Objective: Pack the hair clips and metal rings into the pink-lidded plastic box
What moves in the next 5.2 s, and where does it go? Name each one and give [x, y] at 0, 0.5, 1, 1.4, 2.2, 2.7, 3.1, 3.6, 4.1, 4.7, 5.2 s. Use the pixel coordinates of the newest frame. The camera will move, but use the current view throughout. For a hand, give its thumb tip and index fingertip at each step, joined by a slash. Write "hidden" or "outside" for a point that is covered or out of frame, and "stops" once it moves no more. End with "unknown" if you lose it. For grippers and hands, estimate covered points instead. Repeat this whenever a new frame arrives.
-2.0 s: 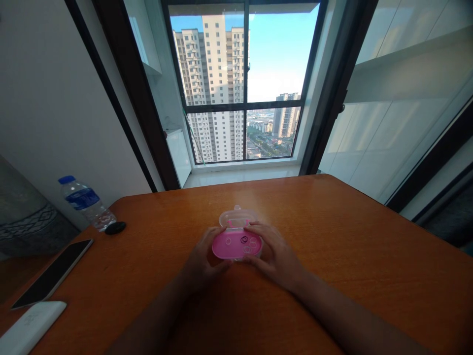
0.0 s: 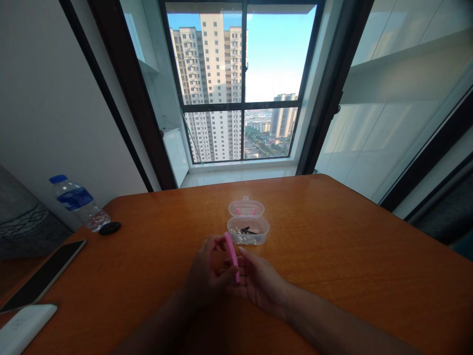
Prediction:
pink oval tray: [232, 256] [226, 255] [219, 250] [231, 256] [163, 222] [156, 224] [171, 225] [199, 235] [200, 233] [193, 241] [193, 241]
clear plastic box with pink-handled lid: [248, 231] [248, 231] [248, 231] [248, 231] [248, 231] [248, 231] [248, 231] [248, 231] [245, 232] [233, 245] [223, 244]
bunch of metal rings: [235, 258] [241, 266] [241, 273] hidden hidden hidden [194, 274] stops
left hand: [236, 266]/[229, 242] [229, 267]/[228, 238] [219, 259]/[222, 235] [228, 271]/[230, 239] [162, 223]/[175, 220] [156, 222]/[169, 220] [178, 221]/[163, 213] [201, 242]/[196, 220] [202, 236]/[199, 221] [219, 255]/[222, 236] [207, 243]/[216, 237]
right hand: [240, 247]/[229, 260] [241, 247]/[232, 258] [236, 250]/[227, 263] [229, 267]/[228, 272] [193, 270]/[198, 279] [185, 278]/[171, 286] [203, 284]/[187, 279] [262, 223]/[266, 208] [255, 233]/[255, 213] [249, 254]/[244, 228] [242, 264]/[229, 247]

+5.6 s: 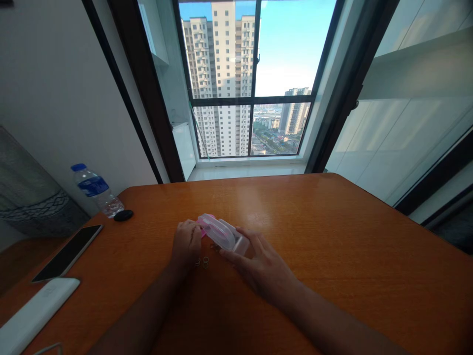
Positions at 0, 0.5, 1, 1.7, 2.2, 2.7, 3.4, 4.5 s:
clear plastic box with pink-handled lid: [228, 237] [226, 239] [233, 231] [230, 228] [229, 227] [229, 224] stops
left hand: [198, 226]/[205, 234] [200, 229]/[203, 238] [221, 240]/[219, 219] [218, 230]/[214, 216] [218, 230]/[211, 218] [214, 226]/[210, 219] [173, 223]/[172, 214] [182, 219]/[186, 212]
right hand: [238, 260]/[222, 252] [237, 261]/[219, 257] [255, 236]/[247, 217] [250, 238]/[249, 215] [250, 240]/[249, 213] [254, 236]/[248, 218] [257, 240]/[255, 226] [258, 240]/[256, 226]

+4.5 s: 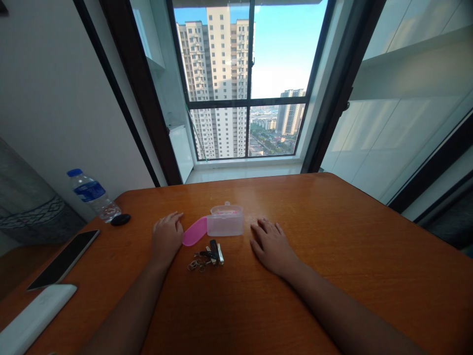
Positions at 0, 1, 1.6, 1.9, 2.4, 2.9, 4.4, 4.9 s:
clear plastic box with pink-handled lid: [225, 224] [231, 228] [236, 227] stops
black hair clip: [214, 248] [214, 248] [214, 248] [213, 249] [206, 248] [206, 241] [206, 239] [205, 237]
left hand: [179, 221]/[183, 215] [215, 236]/[215, 215] [212, 241]/[215, 234] [214, 253]/[216, 246] [217, 253]/[216, 251] [213, 243]/[207, 246] [217, 252]/[209, 244] [219, 238]/[214, 243]
right hand: [254, 240]/[253, 226] [254, 238]/[253, 217] [253, 235]/[248, 215] [253, 234]/[251, 213] [255, 233]/[251, 214] [251, 249]/[237, 246] [249, 250]/[236, 247] [244, 255]/[234, 241]

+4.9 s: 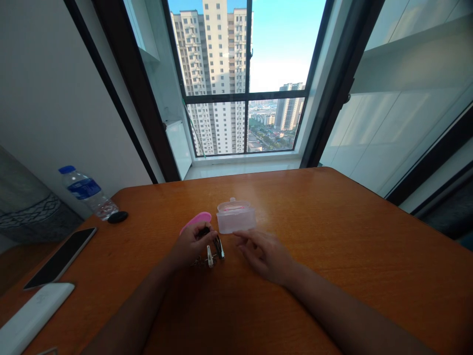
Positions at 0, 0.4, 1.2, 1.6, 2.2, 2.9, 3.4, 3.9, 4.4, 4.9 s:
black hair clip: [203, 233] [225, 244] [245, 252] [232, 238] [232, 237] [229, 232] [226, 235] [230, 237] [234, 242] [239, 248]
black hair clip: [217, 244] [240, 241] [266, 233] [260, 233] [249, 236] [249, 229] [250, 236] [252, 235] [242, 243] [240, 246]
left hand: [218, 233]/[213, 239] [237, 244]/[238, 243] [245, 253]/[246, 253] [233, 241]/[235, 240] [236, 238]/[232, 235] [230, 235]/[234, 224] [231, 234]/[237, 228] [233, 235]/[230, 233] [235, 239]/[236, 237] [239, 245]/[243, 240]
right hand: [244, 250]/[234, 236] [237, 249]/[235, 238] [256, 231]/[255, 236] [252, 234]/[253, 238] [247, 233]/[245, 236] [249, 227]/[243, 228] [250, 229]/[241, 232] [250, 228]/[248, 228] [243, 239]/[245, 235] [242, 239]/[242, 239]

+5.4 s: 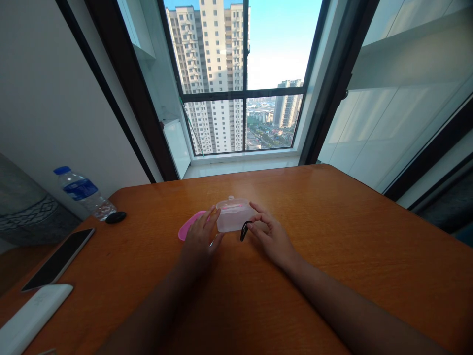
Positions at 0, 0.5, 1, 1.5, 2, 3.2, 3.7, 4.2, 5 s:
clear plastic box with pink-handled lid: [236, 219] [239, 228] [240, 231] [239, 229] [240, 225] stops
black hair clip: [244, 231] [248, 220] [238, 232] [236, 229] [237, 226] stops
black hair clip: [245, 230] [249, 219] [241, 231] [240, 230] [241, 227] stops
silver metal hair clip: hidden hidden hidden [214, 242] [214, 242] [215, 241] [217, 240] [210, 230] [203, 218]
silver metal hair clip: hidden hidden hidden hidden hidden hidden hidden [205, 255] [218, 260]
left hand: [221, 233]/[221, 211] [226, 238]/[227, 237] [228, 241]/[229, 238] [225, 238]/[225, 235] [218, 236]/[219, 220] [215, 241]/[208, 245] [217, 239]/[210, 241] [210, 229]/[206, 234] [206, 217]/[203, 218]
right hand: [249, 224]/[250, 227] [256, 220]/[255, 219] [248, 229]/[245, 228] [246, 235]/[244, 217] [247, 233]/[247, 216] [253, 230]/[247, 223] [229, 288]/[216, 285] [219, 313]/[204, 268] [230, 264]/[230, 263]

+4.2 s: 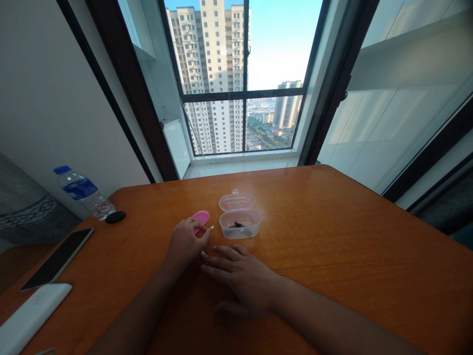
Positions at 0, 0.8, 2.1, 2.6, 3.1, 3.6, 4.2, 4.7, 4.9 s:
silver metal hair clip: [209, 230] [202, 218] [228, 240] [224, 233] [223, 233] [227, 243] [230, 246] [229, 240] [230, 245]
silver metal hair clip: [204, 255] [217, 260] [243, 237] [244, 237] [247, 229] [242, 240] [240, 244] [234, 241] [234, 245]
left hand: [209, 229]/[205, 234] [206, 217]/[202, 218] [229, 239]/[228, 223] [230, 239]/[228, 224] [230, 242]/[228, 223] [229, 237]/[229, 225] [231, 241]/[230, 226] [235, 250]/[233, 230] [234, 252]/[233, 230]
right hand: [217, 312]/[203, 268] [228, 264]/[229, 263] [241, 236]/[244, 226] [245, 233]/[243, 226] [245, 233]/[245, 218] [242, 235]/[239, 223] [238, 240]/[237, 232] [236, 246]/[233, 236] [234, 251]/[232, 242]

